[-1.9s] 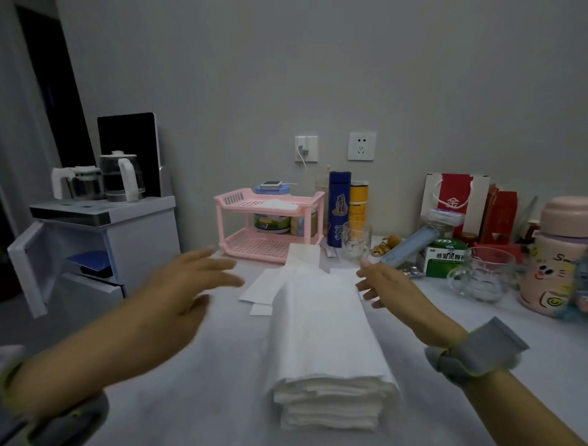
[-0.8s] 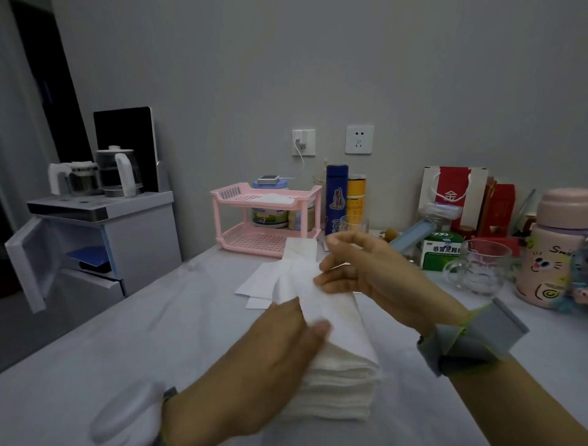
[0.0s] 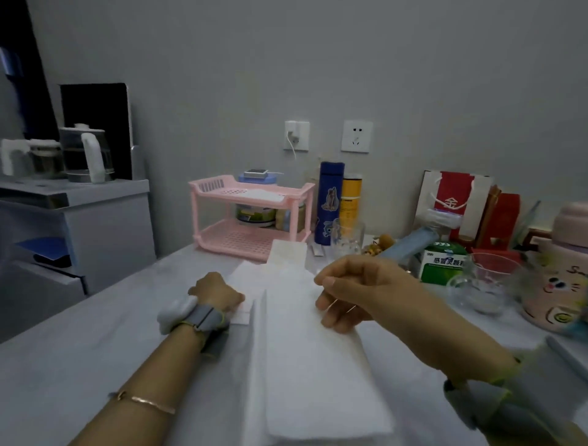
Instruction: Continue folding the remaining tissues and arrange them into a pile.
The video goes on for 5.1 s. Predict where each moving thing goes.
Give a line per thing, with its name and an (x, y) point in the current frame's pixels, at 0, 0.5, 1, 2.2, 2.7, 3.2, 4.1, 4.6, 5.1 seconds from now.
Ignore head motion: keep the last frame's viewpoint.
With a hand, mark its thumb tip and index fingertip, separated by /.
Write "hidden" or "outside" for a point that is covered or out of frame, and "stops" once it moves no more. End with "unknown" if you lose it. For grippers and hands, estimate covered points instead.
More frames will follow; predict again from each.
white tissue: (314, 359) (314, 359) (314, 359) hidden hidden (263, 359) hidden hidden hidden
white tissue: (246, 281) (229, 221) (360, 248) (365, 347) (310, 379) (324, 408) (307, 356) stops
white tissue: (358, 292) (358, 292) (358, 292) hidden hidden hidden (350, 286) (405, 258) (349, 211)
white tissue: hidden hidden hidden hidden hidden hidden hidden (384, 275) (314, 238)
left hand: (239, 294)/(221, 292) (230, 206)/(224, 208) (408, 246)/(371, 260) (292, 325)/(250, 336) outside/(254, 387) (263, 330)/(204, 267) (255, 262)/(258, 267) (278, 210)/(279, 206) (320, 204)/(332, 214)
right hand: (317, 278)/(311, 283) (343, 252)/(332, 258) (364, 236)/(364, 235) (424, 317)/(408, 289) (308, 342)/(299, 322) (292, 377)/(273, 337) (359, 298)/(363, 295) (412, 228)/(406, 234) (370, 186)/(351, 184)

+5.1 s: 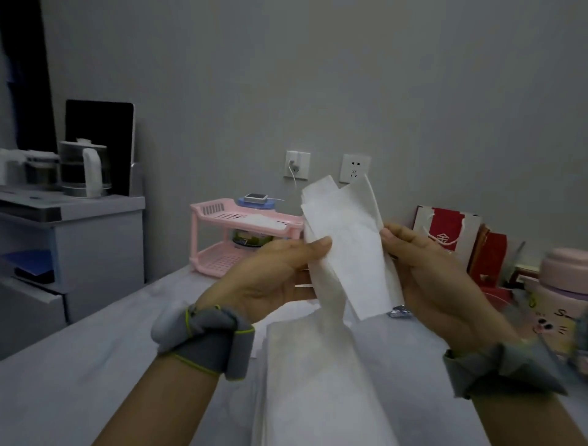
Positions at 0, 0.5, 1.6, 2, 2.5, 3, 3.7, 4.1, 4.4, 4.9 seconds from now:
white tissue: (317, 386) (317, 386) (317, 386) (317, 386) hidden hidden (435, 406) (357, 425) hidden hidden
white tissue: (356, 248) (378, 239) (337, 290) (358, 303) (273, 362) (324, 390) (324, 367) (324, 388) (324, 406) (324, 406)
white tissue: (326, 276) (244, 295) hidden hidden hidden hidden (239, 375) (239, 375) (239, 375) (234, 359)
left hand: (331, 242)/(344, 253) (230, 281)/(228, 283) (371, 246)/(349, 250) (371, 223)/(332, 275) (212, 300)/(207, 344) (319, 432)/(299, 306) outside/(363, 381) (335, 377)/(336, 331) (232, 344)/(238, 317) (212, 314)/(213, 335)
right hand: (379, 228)/(361, 224) (407, 220)/(387, 221) (350, 230)/(346, 235) (364, 218)/(333, 234) (316, 334)/(333, 300) (333, 321)/(344, 298) (396, 331)/(370, 306) (305, 299)/(302, 310) (320, 283)/(317, 290) (314, 293)/(311, 301)

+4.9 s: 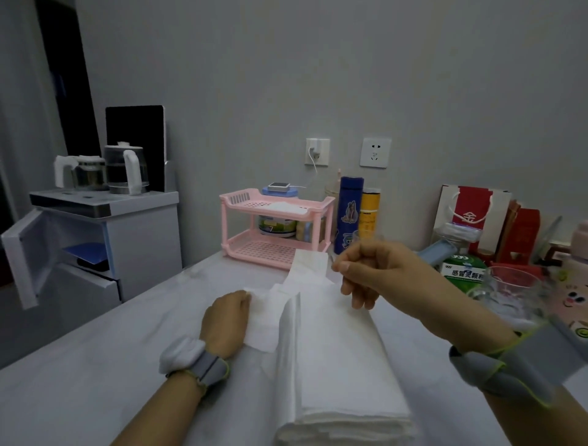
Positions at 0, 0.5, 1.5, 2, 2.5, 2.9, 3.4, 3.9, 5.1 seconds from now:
white tissue: (342, 354) (342, 354) hidden hidden (289, 327) hidden hidden hidden hidden
white tissue: (265, 317) (253, 228) (396, 344) (362, 369) (355, 365) (360, 345) (336, 334) (336, 341) (336, 341)
white tissue: (309, 263) (309, 263) (309, 263) (309, 263) (309, 263) (309, 263) (309, 263) (309, 263) (278, 212)
left hand: (245, 289)/(246, 307) (220, 203)/(254, 207) (322, 335)/(286, 359) unknown
right hand: (332, 263)/(329, 270) (339, 251)/(326, 245) (410, 313)/(396, 295) (339, 340)/(330, 326) (349, 315)/(332, 324) (369, 260)/(366, 266) (320, 287)/(312, 283) (346, 250)/(338, 246) (369, 234)/(363, 232)

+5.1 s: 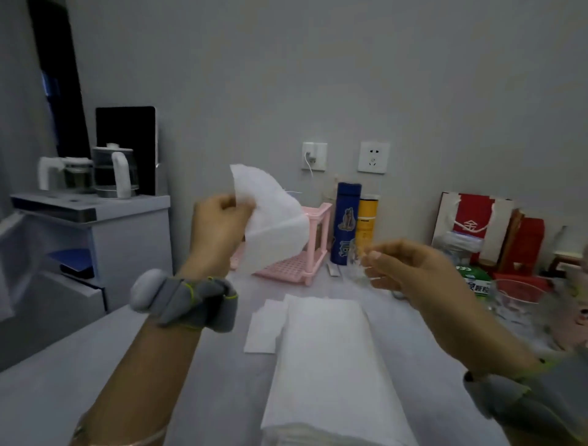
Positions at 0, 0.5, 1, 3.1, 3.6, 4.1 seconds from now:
white tissue: (269, 221) (305, 251) (288, 353) (309, 359) (311, 362) (316, 356)
left hand: (250, 199)/(258, 208) (244, 240)/(254, 235) (245, 373)/(236, 369) (317, 385)/(303, 362) (302, 388)/(296, 373) (308, 380)/(293, 356)
right hand: (369, 248)/(362, 245) (359, 241)/(348, 224) (321, 317)/(346, 290) (363, 338)/(364, 343) (356, 341)/(355, 333) (451, 396)/(458, 404)

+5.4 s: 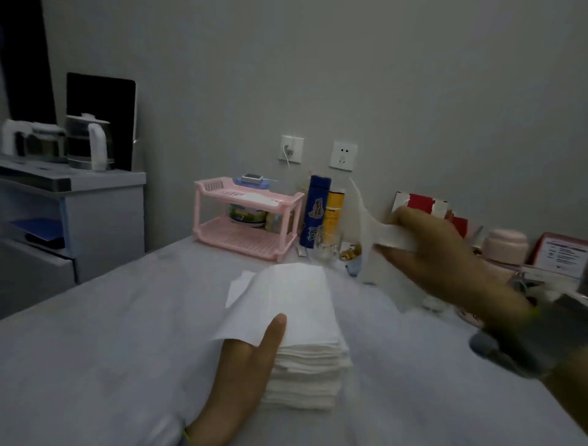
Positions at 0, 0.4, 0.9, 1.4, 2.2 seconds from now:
white tissue: (285, 305) (230, 321) (233, 314) (235, 307) (292, 297)
white tissue: (386, 253) (289, 296) (278, 299) (292, 304) (338, 328)
left hand: (282, 316)/(272, 294) (241, 310)/(255, 283) (250, 297)/(238, 286) (256, 307)/(248, 283) (304, 327)/(304, 308)
right hand: (372, 251)/(374, 238) (338, 317)/(327, 306) (333, 299)/(324, 293) (337, 309)/(328, 306) (336, 331)/(325, 310)

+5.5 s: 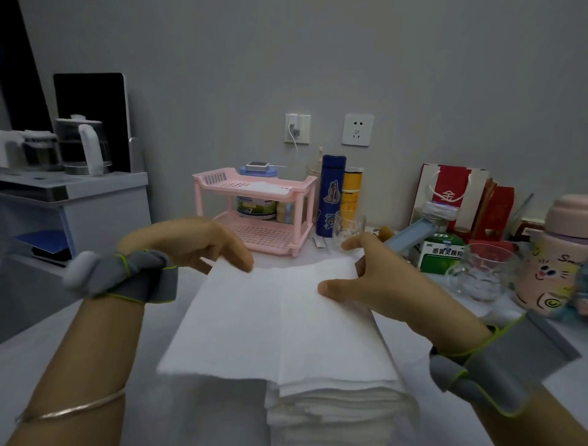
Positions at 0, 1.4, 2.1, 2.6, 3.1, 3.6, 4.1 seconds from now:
white tissue: (280, 322) (309, 335) (319, 333) (319, 333) (319, 333) hidden hidden
white tissue: hidden (252, 283) (263, 267) (302, 214) (352, 256) (373, 310) (341, 343)
left hand: (220, 264)/(243, 271) (256, 238)/(267, 247) (250, 270)/(246, 275) (306, 165)/(282, 142) (307, 206)/(293, 181) (311, 276)/(302, 240) (244, 348)/(254, 400)
right hand: (312, 280)/(333, 241) (312, 275)/(294, 285) (327, 235)/(321, 243) (341, 218)/(335, 176) (388, 200)/(387, 194) (389, 277)/(389, 240) (326, 291)/(315, 278)

